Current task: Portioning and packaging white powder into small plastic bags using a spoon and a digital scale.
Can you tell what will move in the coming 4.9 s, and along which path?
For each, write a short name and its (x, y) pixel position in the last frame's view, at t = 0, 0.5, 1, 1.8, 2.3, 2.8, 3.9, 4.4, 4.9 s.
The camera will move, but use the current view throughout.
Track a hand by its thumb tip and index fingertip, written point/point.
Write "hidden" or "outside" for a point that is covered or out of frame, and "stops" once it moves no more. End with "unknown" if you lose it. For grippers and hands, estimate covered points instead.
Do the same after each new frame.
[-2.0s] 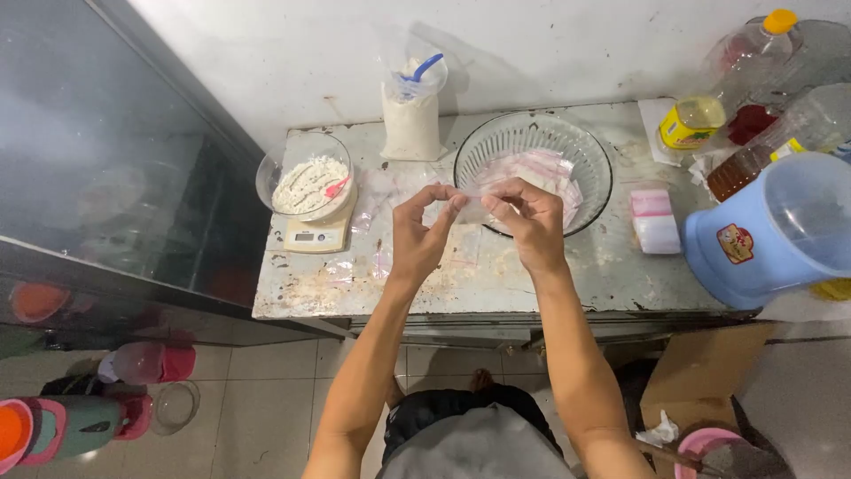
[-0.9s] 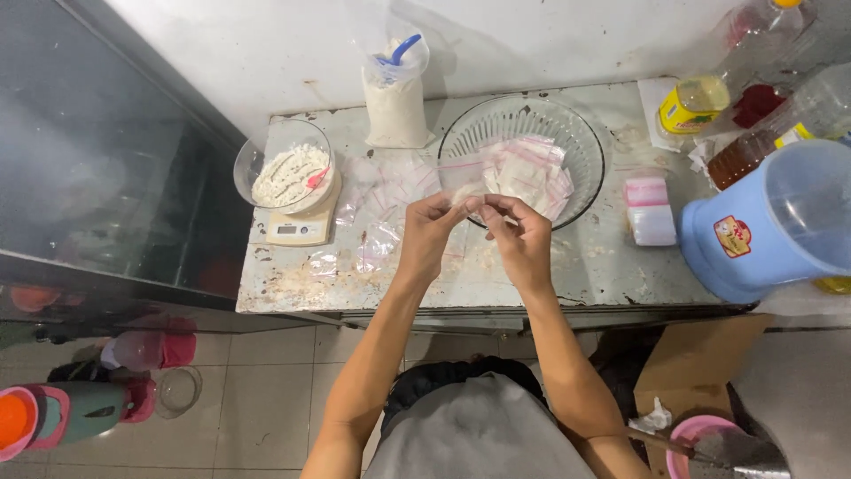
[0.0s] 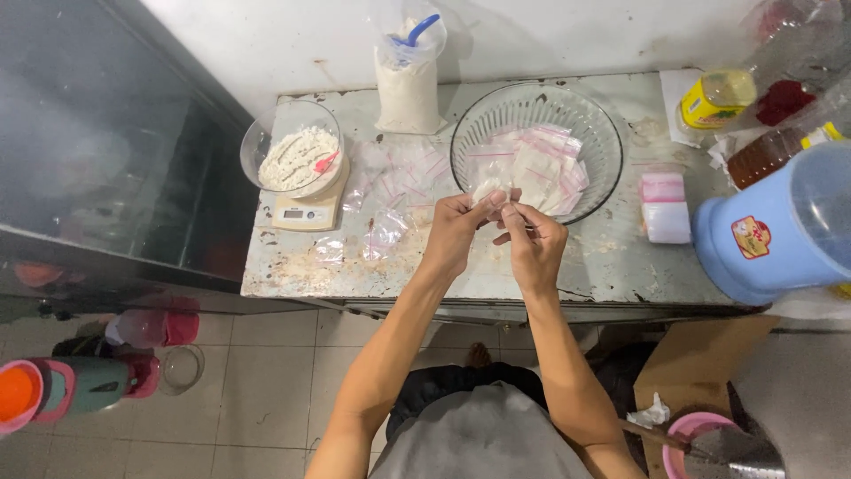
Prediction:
small zip bag filled with white powder: (492, 182) (535, 185) (551, 191) (543, 195) stops
left hand: (511, 191)/(514, 201) (557, 213)/(556, 198) (557, 218)/(560, 208) (545, 224)/(541, 213) (545, 207)/(549, 196) (550, 216)/(550, 196) (527, 209)/(525, 196) (536, 205)/(530, 191) (532, 192)/(526, 184)
right hand: (504, 208)/(493, 205) (547, 220)/(536, 216) (565, 225)/(552, 222) (564, 225)/(552, 224) (559, 222)/(550, 223) stops

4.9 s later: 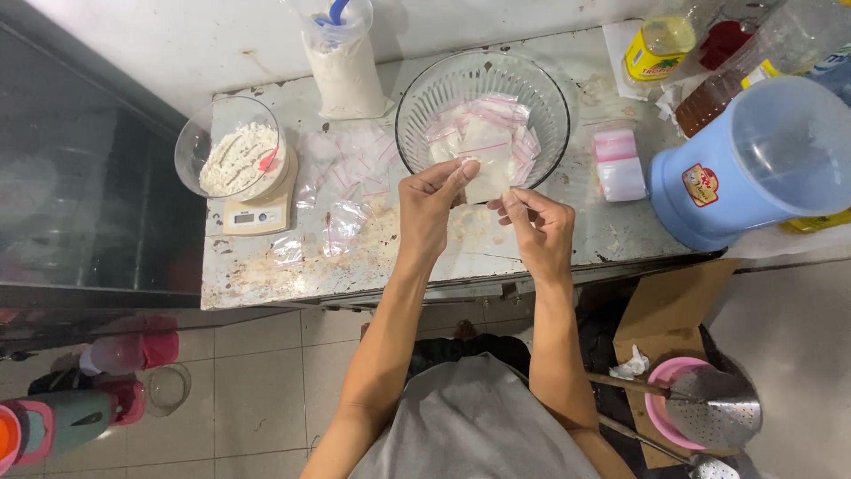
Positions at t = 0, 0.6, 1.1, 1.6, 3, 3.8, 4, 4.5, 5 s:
small zip bag filled with white powder: (487, 173) (488, 165) (484, 167) (485, 167) (470, 137) (471, 125) (469, 123) (477, 124) (477, 127)
left hand: (475, 167)/(470, 159) (513, 192)/(508, 179) (495, 173)/(486, 164) (477, 162)/(481, 159) (447, 131)/(461, 122) (474, 139)/(476, 117) (477, 139)/(475, 112) (470, 125)/(477, 107) (466, 133)/(468, 118)
right hand: (505, 195)/(495, 194) (506, 194)/(491, 197) (504, 196)/(492, 198) (503, 186)/(491, 189) (489, 141)/(482, 143) (489, 152)/(473, 151) (490, 150)/(478, 149) (494, 150)/(484, 148) (492, 156)/(483, 154)

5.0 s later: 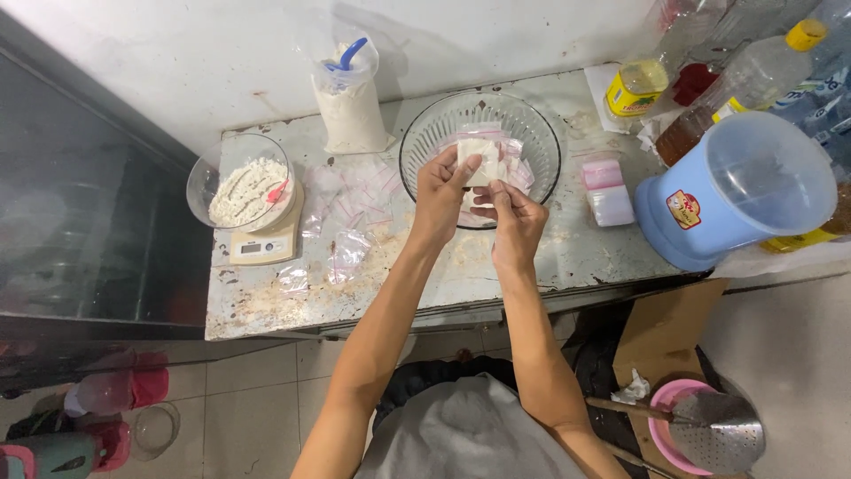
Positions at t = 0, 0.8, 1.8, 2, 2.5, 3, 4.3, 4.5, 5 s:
left hand: (467, 164)/(469, 151) (467, 165)/(470, 161) (463, 140)/(472, 149) (465, 139)/(474, 147) (457, 145)/(468, 151) (454, 145)/(467, 148) (464, 150)/(467, 145) (467, 155)/(466, 149) (472, 163)/(471, 155)
right hand: (495, 184)/(486, 183) (480, 156)/(487, 147) (508, 142)/(487, 143) (489, 140)/(486, 134) (480, 143)/(477, 138) (490, 150)/(486, 147) (500, 134)/(493, 133) (504, 137)/(494, 138) (486, 142)/(484, 138)

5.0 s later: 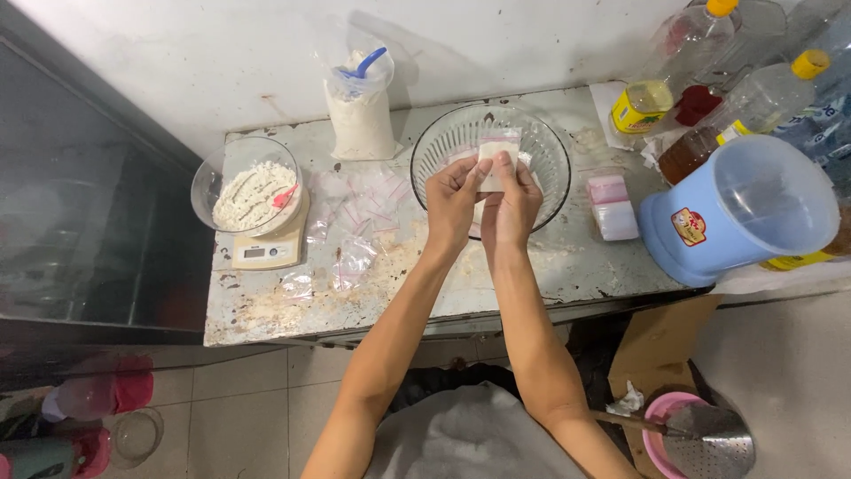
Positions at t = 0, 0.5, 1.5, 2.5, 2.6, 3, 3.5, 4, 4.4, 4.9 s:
small zip bag filled with white powder: (499, 160) (497, 162) (481, 181) stops
small clear zip bag: (352, 263) (352, 263) (352, 263) (338, 271) (338, 271) (332, 264) (318, 255) (280, 243) (263, 243) (272, 234)
left hand: (487, 175)/(485, 166) (490, 178)/(488, 167) (353, 210)/(351, 199) (342, 282)/(329, 268) (342, 281)/(328, 269) (328, 270)/(318, 266) (314, 235)/(323, 225) (301, 233)/(311, 231) (288, 228)/(270, 208) (295, 217)/(301, 214)
right hand: (502, 154)/(500, 151) (510, 153)/(504, 151) (477, 174)/(479, 162) (357, 276)/(354, 257) (361, 271)/(356, 258) (353, 246)/(350, 242) (348, 249)/(345, 244) (315, 229)/(312, 225) (308, 234)/(305, 230) (306, 221)/(305, 217)

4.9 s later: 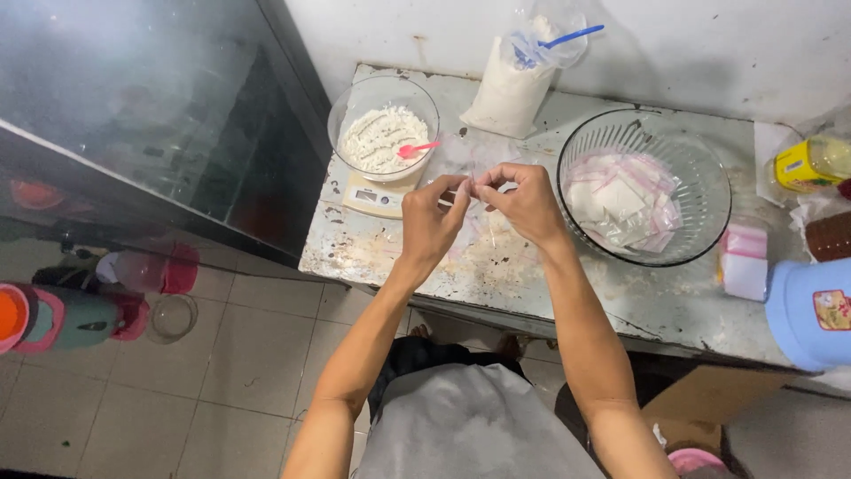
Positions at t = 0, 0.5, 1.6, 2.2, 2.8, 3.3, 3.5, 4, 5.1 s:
small clear zip bag: (472, 201) (501, 188) (422, 197) (429, 190) (437, 188) (439, 183) (431, 189) (387, 192) (292, 196)
small pink plastic spoon: (414, 150) (414, 150) (414, 150) (414, 150) (414, 150) (414, 150) (414, 150) (414, 150) (361, 147)
left hand: (468, 184)/(473, 182) (491, 172)/(495, 170) (420, 191)/(419, 198) (436, 194)/(424, 207) (449, 185)/(433, 150) (447, 184)/(436, 156) (442, 192)/(434, 166) (405, 196)/(390, 174) (325, 190)/(300, 172)
right hand: (474, 190)/(473, 185) (497, 178)/(497, 164) (428, 190)/(424, 185) (442, 176)/(441, 177) (444, 176)/(443, 168) (443, 179)/(432, 170) (443, 185)/(436, 175) (415, 161)/(413, 160) (364, 152)/(362, 147)

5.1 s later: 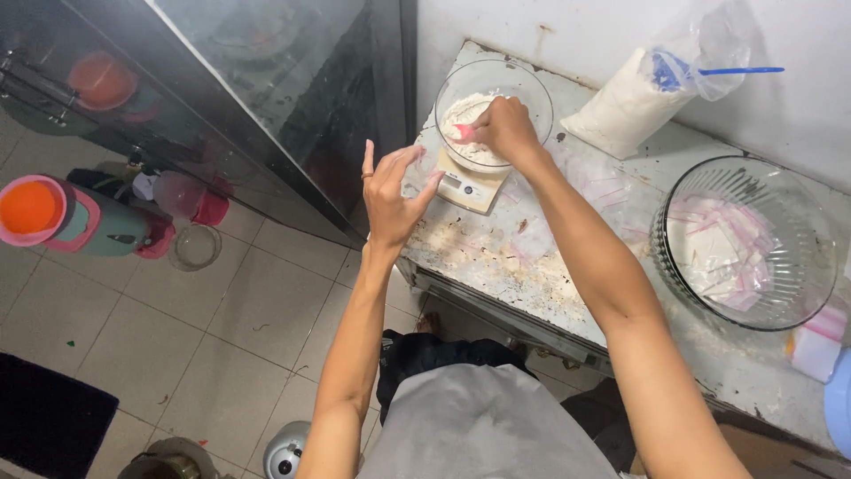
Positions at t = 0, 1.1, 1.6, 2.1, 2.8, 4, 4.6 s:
small clear zip bag: (422, 173) (522, 137) (419, 129) (404, 136) (431, 127) (502, 119) (469, 117)
small pink plastic spoon: (467, 132) (536, 121) (508, 121) (466, 131) (466, 136) (519, 110) (517, 125)
left hand: (443, 172)/(424, 147) (545, 133)/(530, 108) (440, 133)/(414, 103) (427, 139)/(401, 109) (452, 135)/(427, 104) (515, 126)/(499, 97) (491, 128)/(473, 96)
right hand: (469, 138)/(468, 132) (573, 113)/(565, 136) (525, 125)/(524, 124) (483, 130)/(474, 139) (473, 137)/(473, 138) (527, 107)/(519, 115) (535, 132)/(530, 133)

